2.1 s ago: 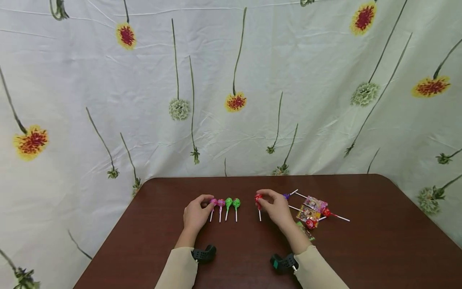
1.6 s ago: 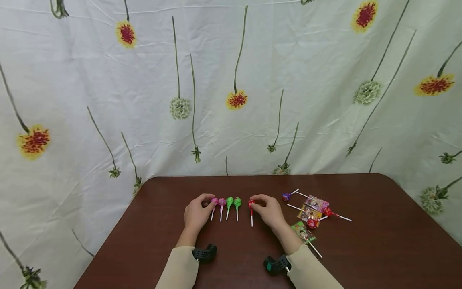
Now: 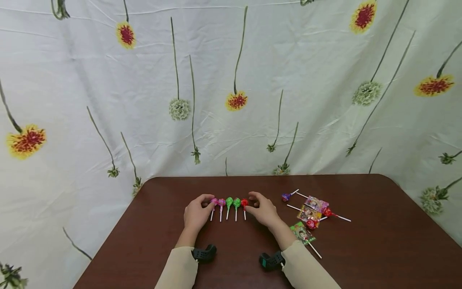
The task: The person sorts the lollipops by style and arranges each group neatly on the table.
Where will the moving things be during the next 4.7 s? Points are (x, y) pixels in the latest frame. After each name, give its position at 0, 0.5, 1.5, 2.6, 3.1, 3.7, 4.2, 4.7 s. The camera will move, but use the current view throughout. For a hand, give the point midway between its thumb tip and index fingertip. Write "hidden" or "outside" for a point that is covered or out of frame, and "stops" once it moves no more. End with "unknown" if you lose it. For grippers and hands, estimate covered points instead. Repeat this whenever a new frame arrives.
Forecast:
purple round lollipop: (287, 196) (287, 196) hidden (288, 199) (288, 199) (284, 190) (281, 185) (271, 194)
right hand: (237, 199) (238, 203) (271, 187) (276, 198) (277, 198) (274, 189) (270, 184) (259, 189)

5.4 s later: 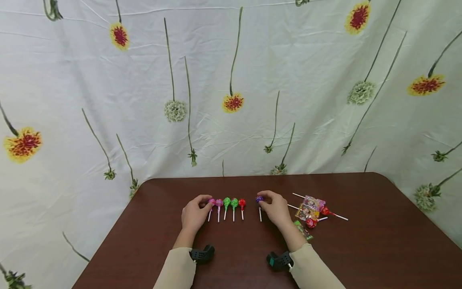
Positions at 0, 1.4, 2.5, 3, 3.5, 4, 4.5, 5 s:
purple round lollipop: (259, 203) (249, 206) stops
right hand: (249, 198) (240, 199) (243, 198) (255, 192) (276, 203) (290, 215) (295, 222) (295, 223)

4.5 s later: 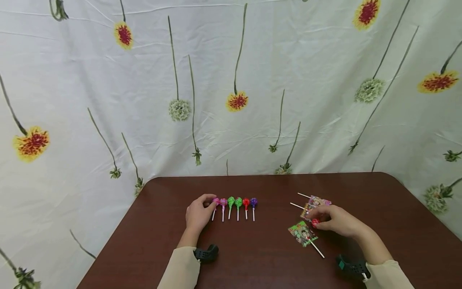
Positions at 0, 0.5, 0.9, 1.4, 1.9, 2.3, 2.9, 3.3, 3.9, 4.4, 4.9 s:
red and white round lollipop: (316, 222) (316, 223) (313, 216) (307, 209) (285, 203) (271, 200) (263, 206) stops
right hand: (300, 222) (300, 223) (299, 215) (294, 204) (274, 198) (262, 193) (252, 199) (252, 198) (252, 198) (252, 197) (265, 189)

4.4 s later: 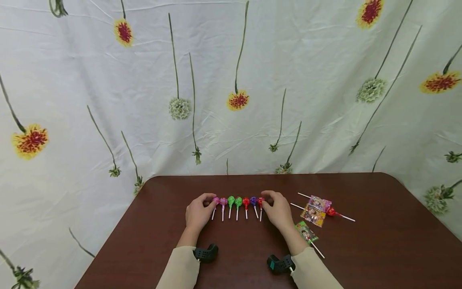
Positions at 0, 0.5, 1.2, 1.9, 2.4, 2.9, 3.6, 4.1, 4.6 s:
red round lollipop: (333, 212) (333, 212) hidden hidden (330, 210) (329, 206) (302, 191) (286, 193) (275, 202)
right hand: (252, 197) (266, 189) (295, 195) (314, 204) (316, 208) (314, 204) (289, 184) (276, 186) (266, 195)

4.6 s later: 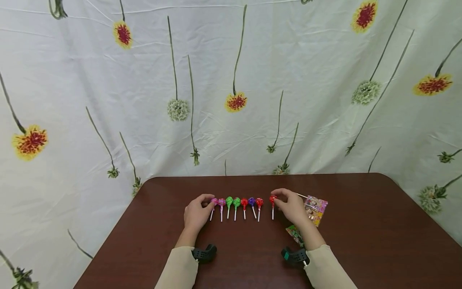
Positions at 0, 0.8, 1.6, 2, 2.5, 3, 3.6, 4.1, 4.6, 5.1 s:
flat lollipop in green packet: (295, 234) (295, 234) (295, 234) (295, 234) (295, 234) (295, 234) (295, 234) (295, 234) (303, 234) (305, 234)
left hand: (206, 198) (206, 198) (206, 198) (206, 198) (205, 197) (200, 192) (229, 185) (264, 198) (288, 223) (293, 232)
right hand: (263, 196) (259, 199) (257, 200) (258, 200) (258, 198) (270, 187) (294, 199) (301, 207) (299, 211) (298, 211)

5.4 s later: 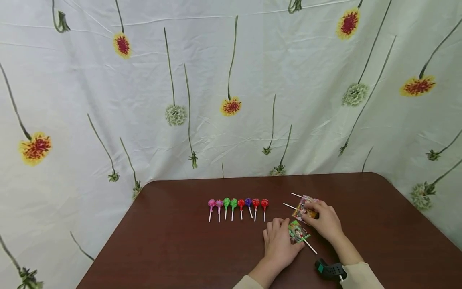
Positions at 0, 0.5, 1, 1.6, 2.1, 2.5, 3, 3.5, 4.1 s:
flat lollipop in green packet: (298, 232) (298, 233) (286, 227) (274, 231) (244, 231) (223, 236) (211, 239) (210, 237) (210, 235)
left hand: (287, 230) (287, 232) (277, 226) (264, 230) (235, 230) (213, 234) (200, 235) stops

